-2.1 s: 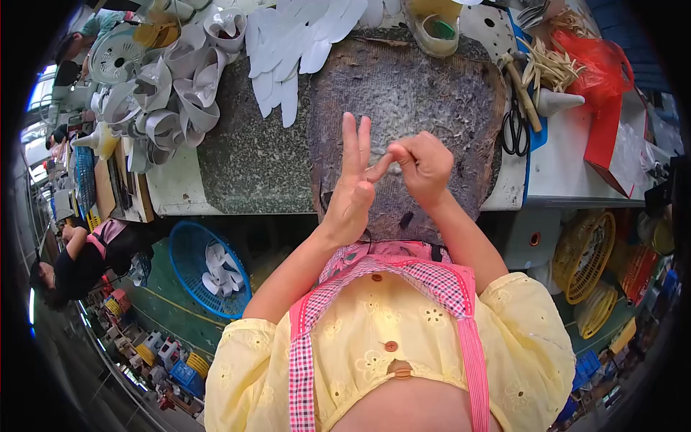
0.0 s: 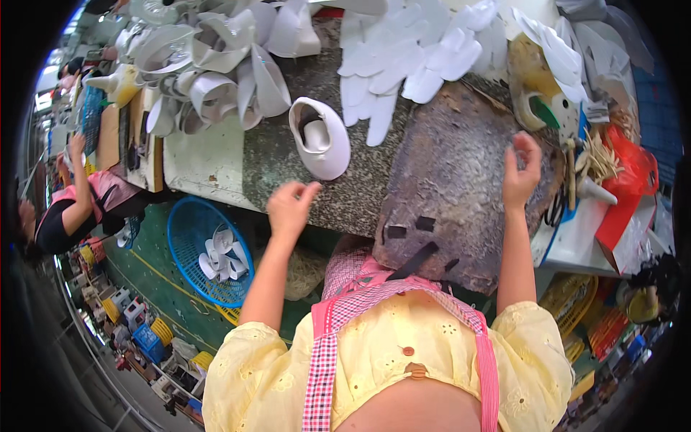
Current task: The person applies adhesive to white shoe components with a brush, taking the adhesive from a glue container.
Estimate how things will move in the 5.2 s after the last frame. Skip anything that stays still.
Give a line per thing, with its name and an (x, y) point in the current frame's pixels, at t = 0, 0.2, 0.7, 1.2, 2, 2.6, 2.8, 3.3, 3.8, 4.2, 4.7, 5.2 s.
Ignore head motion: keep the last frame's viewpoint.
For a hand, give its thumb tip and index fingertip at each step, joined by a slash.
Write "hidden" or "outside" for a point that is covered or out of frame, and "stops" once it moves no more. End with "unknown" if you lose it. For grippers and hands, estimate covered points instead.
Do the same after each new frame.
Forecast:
white shoe upper: (321, 138) (321, 138) (364, 134) (403, 162) (394, 162) (394, 160) (392, 160) (389, 158) (381, 159) (385, 162) (394, 171) (378, 153)
green glue brush: (543, 112) (543, 112) (566, 124) (506, 161) (437, 144) (447, 168) (443, 162) (449, 148) (540, 134) (556, 131) (463, 156) (468, 185)
left hand: (316, 191)/(303, 185) (294, 138)/(286, 112) (316, 141)/(316, 122) (366, 162)/(361, 154) (381, 195)/(383, 179) (385, 208)/(390, 170) (387, 210)/(390, 169) (386, 210)/(386, 167) (398, 209)/(388, 167) (409, 183)/(404, 194) (367, 160)/(401, 162) (326, 167)/(388, 147)
right hand: (508, 149)/(522, 136) (538, 129)/(564, 127) (561, 129)/(562, 124) (521, 157)/(519, 156) (445, 141)/(445, 139) (449, 151)/(450, 155) (451, 148)/(452, 152) (450, 144)/(450, 143) (539, 134)/(538, 134) (569, 132)/(573, 128) (470, 155)/(468, 152) (476, 172)/(473, 168)

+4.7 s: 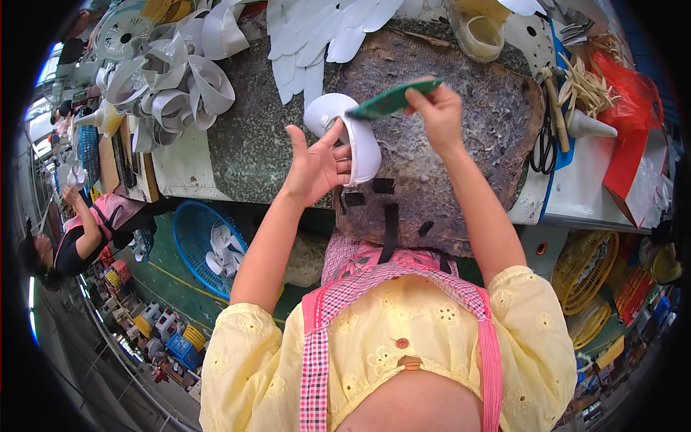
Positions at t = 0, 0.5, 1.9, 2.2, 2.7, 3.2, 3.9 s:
white shoe upper: (348, 135) (325, 119) (341, 121) (334, 123) stops
green glue brush: (394, 98) (386, 124) (505, 55) (493, 53) (529, 84) (546, 92) (505, 52)
thin white thread: hidden hidden (519, 379) (519, 379) (281, 96) (269, 261) hidden
left hand: (284, 125)/(343, 122) (238, 141)/(315, 109) (397, 158)/(385, 147) (509, 407)/(542, 352) (277, 119)/(288, 121) (255, 256)/(247, 249) (355, 162)/(356, 133)
right hand: (407, 97)/(406, 95) (401, 110)/(395, 106) (528, 50)/(537, 46) (509, 45)/(516, 39) (542, 85)/(549, 78) (565, 95)/(573, 89) (521, 51)/(519, 43)

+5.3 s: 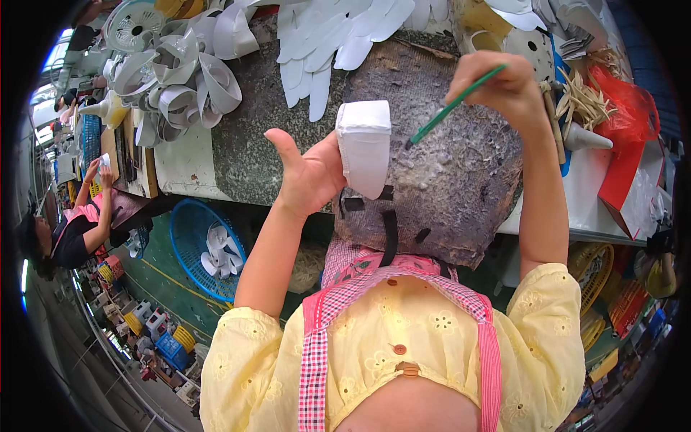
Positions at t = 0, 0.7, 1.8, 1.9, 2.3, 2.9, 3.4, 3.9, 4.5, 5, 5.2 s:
white shoe upper: (364, 146) (346, 142) (348, 118) (347, 123) (355, 125) (356, 125) (351, 137) (350, 133) (332, 110) (337, 138) (334, 138)
green glue brush: (456, 104) (418, 122) (494, 89) (461, 99) (410, 135) (416, 138) (520, 48) (512, 75) (496, 105) (461, 106) (448, 108)
left hand: (257, 131)/(370, 117) (253, 118)/(347, 102) (357, 136)/(353, 117) (356, 119)/(356, 114) (292, 94)/(360, 102) (290, 92)/(352, 94) (300, 115)/(293, 113) (340, 155)/(322, 136) (340, 146)/(344, 132) (346, 172)/(351, 167) (344, 169)/(349, 160)
right hand: (454, 97)/(448, 89) (417, 125)/(417, 118) (515, 83)/(514, 84) (483, 90)/(481, 90) (422, 122)/(422, 118) (441, 101)/(438, 101) (528, 52)/(529, 47) (533, 77)/(531, 76) (530, 109)/(522, 103) (499, 101)/(490, 95) (486, 99)/(475, 94)

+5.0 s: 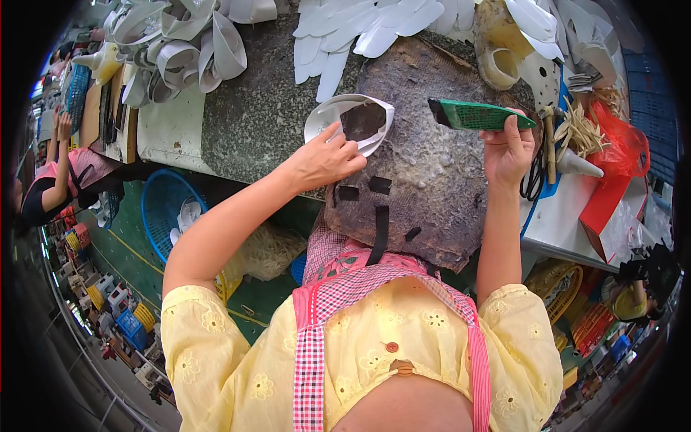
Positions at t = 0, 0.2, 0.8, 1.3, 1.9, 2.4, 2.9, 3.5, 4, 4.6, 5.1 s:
white shoe upper: (349, 124) (347, 123) (347, 137) (351, 140) (346, 157) (350, 157) (344, 144) (344, 147) (341, 147) (345, 155) (346, 153)
green glue brush: (479, 116) (468, 115) (400, 134) (395, 121) (382, 147) (371, 170) (350, 160) (342, 172) (349, 177) (363, 165) (390, 164)
left hand: (347, 162)/(354, 157) (347, 157)/(355, 149) (374, 178)/(371, 165) (379, 180)/(376, 173) (375, 112)/(382, 100) (363, 125)/(365, 115) (330, 187)/(335, 178) (329, 185)/(332, 179) (322, 183)/(325, 173) (365, 115)/(364, 102) (359, 120)/(371, 111)
right hand: (516, 118)/(508, 111) (506, 114)/(497, 107) (405, 132)/(406, 131) (396, 120)/(396, 110) (385, 138)/(384, 131) (379, 179)/(370, 171) (364, 172)/(354, 164) (361, 180)/(344, 179) (363, 180)/(350, 178) (373, 172)/(365, 163) (396, 168)/(394, 156)

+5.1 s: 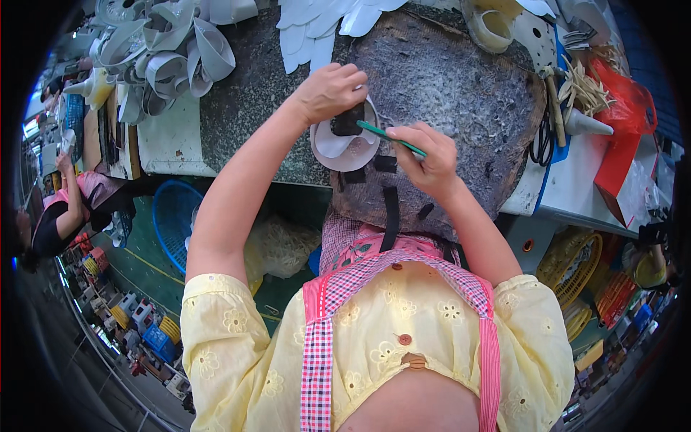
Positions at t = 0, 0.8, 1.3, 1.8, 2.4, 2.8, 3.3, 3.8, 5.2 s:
white shoe upper: (344, 134) (338, 90) (345, 113) (347, 115) (328, 120) (321, 119) (309, 116) (194, 136) hidden
green glue brush: (390, 137) (332, 119) (337, 144) (322, 148) (310, 163) (300, 153) (289, 151) (404, 106) (419, 108)
white shoe upper: (166, 75) (166, 75) (166, 75) (166, 75) (166, 75) (166, 75) (166, 75) (166, 75) (164, 96)
left hand: (355, 100)/(366, 89) (297, 102)/(294, 112) (318, 149)/(312, 148) (307, 153)/(305, 156) (300, 163)/(304, 168) (294, 163)/(302, 169) (288, 158)/(298, 162) (169, 178)/(174, 182) (155, 94)/(136, 85)
right hand: (397, 141)/(393, 129) (344, 126)/(334, 112) (353, 151)/(338, 146) (339, 153)/(324, 148) (327, 161)/(312, 162) (317, 159)/(300, 155) (301, 149)/(290, 145) (420, 86)/(406, 75) (444, 105)/(439, 93)

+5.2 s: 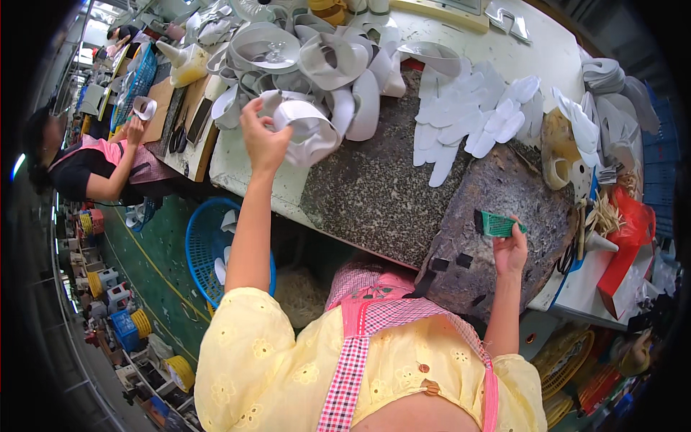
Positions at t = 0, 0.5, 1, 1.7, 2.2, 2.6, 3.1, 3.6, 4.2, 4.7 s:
green glue brush: (499, 225) (571, 189) (577, 189) (496, 201) (508, 215) (504, 213) (517, 221) (504, 219) (571, 185) (519, 218)
white shoe upper: (306, 132) (492, 166) (458, 167) (457, 200) (456, 203) (462, 205) (472, 194) (459, 182) (446, 199) (481, 217)
left hand: (292, 122)/(275, 100) (444, 191)/(461, 180) (456, 205)/(452, 194) (455, 223)/(457, 210) (452, 228)/(454, 205) (469, 195)/(459, 203) (443, 175)/(465, 188) (421, 168)/(460, 174) (449, 234)/(444, 220) (468, 204)/(479, 208)
right hand: (517, 226)/(515, 216) (580, 189)/(580, 186) (586, 190)/(588, 184) (504, 195)/(503, 192) (512, 212)/(511, 207) (509, 208)/(509, 203) (522, 221)/(524, 216) (517, 220)/(518, 218) (585, 186)/(586, 183) (542, 208)/(536, 207)

